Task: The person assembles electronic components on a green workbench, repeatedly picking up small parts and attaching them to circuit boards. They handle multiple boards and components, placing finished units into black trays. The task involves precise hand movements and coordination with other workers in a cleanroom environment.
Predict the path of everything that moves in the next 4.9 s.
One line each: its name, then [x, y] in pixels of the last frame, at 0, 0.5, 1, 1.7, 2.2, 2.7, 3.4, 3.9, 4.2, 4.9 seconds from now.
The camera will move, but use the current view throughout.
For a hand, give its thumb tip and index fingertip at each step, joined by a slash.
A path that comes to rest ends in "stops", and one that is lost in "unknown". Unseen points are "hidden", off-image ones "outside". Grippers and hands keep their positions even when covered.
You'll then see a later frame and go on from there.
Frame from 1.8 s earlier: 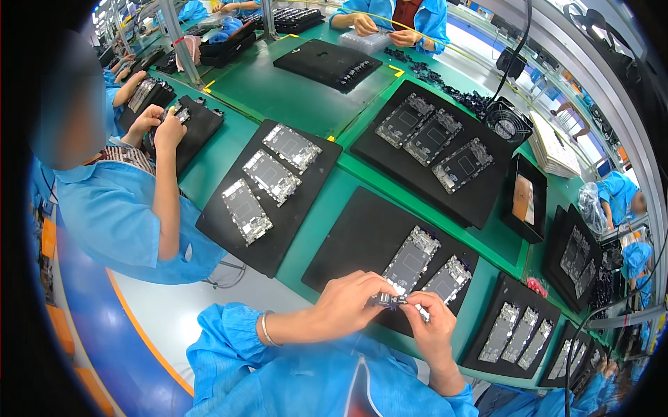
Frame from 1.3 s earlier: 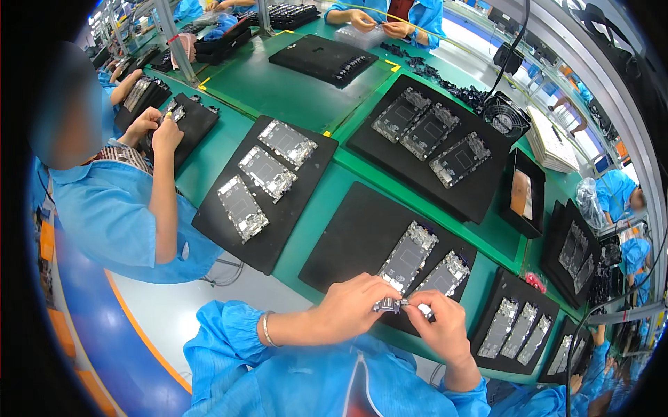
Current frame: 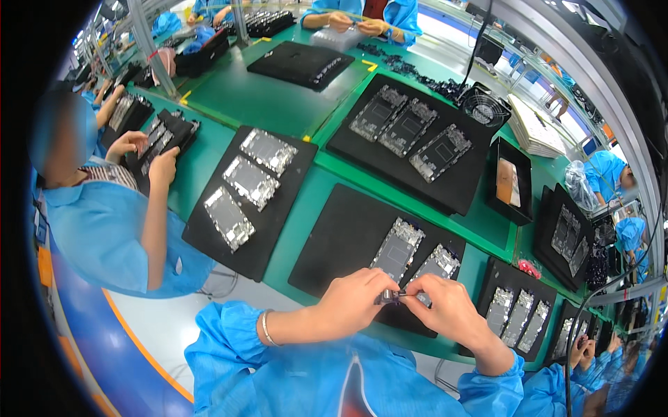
dark phone circuit board: [388, 298] [359, 302] [365, 294] [367, 292] [371, 296] [374, 300] [376, 303] [378, 306] stops
left hand: [385, 304]/[394, 288] [369, 283]/[366, 271] [366, 284]/[363, 272] [368, 296]/[369, 281] [370, 300]/[372, 286] [373, 304]/[377, 290] [378, 306]/[382, 291] [375, 309]/[381, 295] stops
right hand: [406, 301]/[414, 293] [387, 275]/[384, 270] [384, 282]/[382, 275] [381, 294]/[389, 285] [383, 296]/[389, 288] [386, 298]/[393, 291] [391, 299]/[396, 294] [395, 306]/[398, 297] [392, 305]/[397, 296] [395, 310]/[399, 304]

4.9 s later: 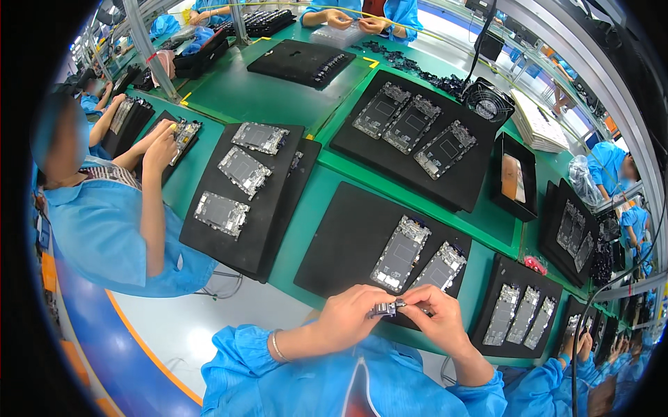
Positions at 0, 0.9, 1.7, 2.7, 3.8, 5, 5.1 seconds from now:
dark phone circuit board: [385, 310] [386, 312] [356, 294] [356, 296] [341, 249] [349, 244] [349, 244]
dark phone circuit board: [401, 253] [401, 253] [401, 253] [401, 253] [401, 253] [408, 274] [409, 276]
left hand: [383, 312]/[389, 299] [386, 314]/[394, 301] [363, 328]/[370, 324] [365, 335]/[374, 328] [360, 222]/[357, 217] [408, 273]/[414, 256] [408, 277]/[413, 262]
right hand: [402, 309]/[407, 302] [402, 310]/[409, 306] [386, 331]/[390, 314] [388, 336]/[387, 328] [408, 302]/[409, 292] [428, 269]/[425, 260] [424, 276]/[424, 267]

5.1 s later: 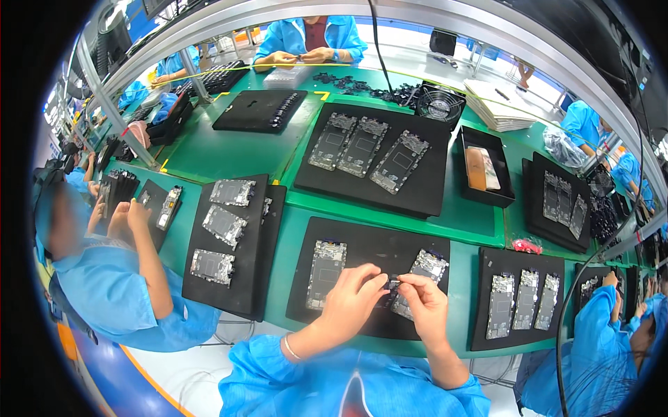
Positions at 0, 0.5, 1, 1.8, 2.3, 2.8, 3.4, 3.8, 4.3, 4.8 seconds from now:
dark phone circuit board: [387, 291] [386, 302] [384, 305] [370, 277] [191, 164] [181, 148] [178, 144] [187, 146] stops
left hand: [384, 293]/[383, 278] [377, 308]/[380, 298] [378, 308]/[380, 300] [353, 281]/[356, 272] [200, 144]/[190, 139] [177, 125]/[172, 126] [179, 121]/[172, 118] [189, 130]/[179, 119] [185, 128]/[177, 119] [182, 126]/[175, 118]
right hand: [403, 287]/[401, 279] [390, 306]/[399, 297] [390, 306]/[400, 298] [380, 288]/[387, 267] [351, 307]/[351, 299] [352, 320]/[351, 314] [354, 322]/[353, 314] [351, 321]/[350, 312] [360, 343]/[358, 325] [355, 330]/[353, 320]

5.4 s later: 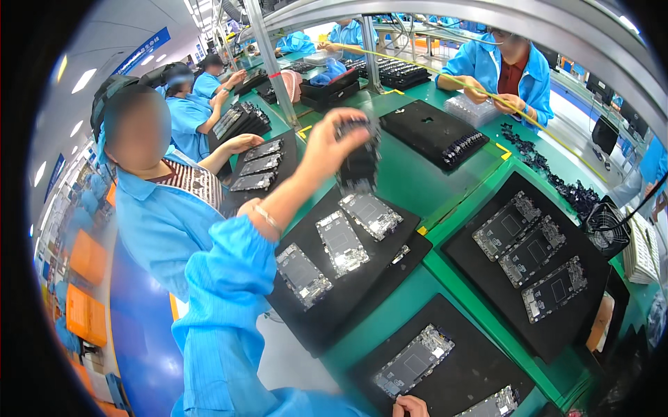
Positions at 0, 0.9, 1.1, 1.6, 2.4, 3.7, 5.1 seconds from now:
dark phone circuit board: [357, 156] [451, 410] [450, 416] outside outside outside outside
left hand: [366, 136]/[361, 120] [450, 416]/[466, 407] outside/[462, 413] outside/[460, 413] outside/[459, 413] outside outside
right hand: [397, 405]/[401, 401] outside/[476, 416] outside outside outside outside outside

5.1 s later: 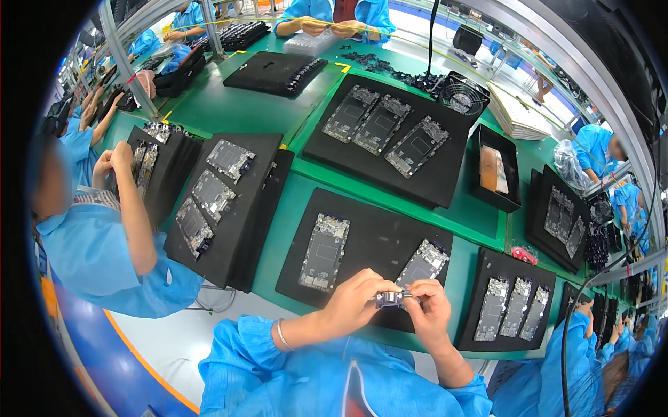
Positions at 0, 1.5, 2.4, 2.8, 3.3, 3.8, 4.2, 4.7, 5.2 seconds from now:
dark phone circuit board: [389, 299] [373, 303] [386, 287] [390, 295] [389, 307] [389, 311] [392, 317] [376, 305] [373, 295]
left hand: [384, 301]/[395, 288] [393, 288]/[390, 275] [391, 293]/[391, 279] [390, 300]/[395, 286] [387, 310]/[394, 296] [385, 314]/[397, 301] [381, 318]/[400, 306] [385, 332]/[396, 328] [384, 336]/[396, 332]
right hand: [404, 299]/[411, 292] [406, 287]/[407, 282] [408, 292]/[408, 284] [403, 297]/[411, 290] [401, 307]/[410, 301] [404, 312]/[412, 306] [406, 315]/[414, 311] [407, 337]/[418, 327] [410, 341]/[401, 334]

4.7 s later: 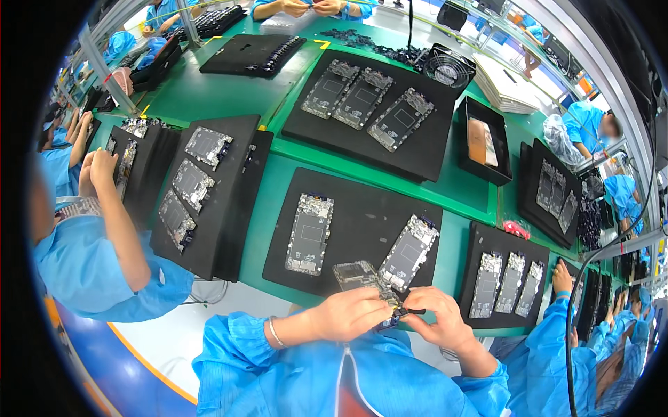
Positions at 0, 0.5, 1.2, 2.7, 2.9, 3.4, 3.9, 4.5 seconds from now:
dark phone circuit board: [365, 287] [363, 277] [359, 250] [380, 239] stops
dark phone circuit board: [408, 253] [408, 253] [399, 254] [395, 272] [391, 273] [403, 281] [408, 279] [409, 285]
left hand: [378, 315]/[389, 310] [377, 318]/[389, 314] [371, 226]/[368, 213] [392, 286]/[408, 276] [380, 284]/[402, 277] [397, 281]/[415, 273] [407, 282]/[420, 270] [408, 288]/[421, 276]
right hand: [401, 318]/[410, 308] [403, 323]/[394, 316] [422, 232]/[430, 224] [410, 291]/[423, 277] [408, 290]/[417, 277] [417, 293]/[429, 276] [425, 288]/[433, 278] [425, 289]/[436, 283]

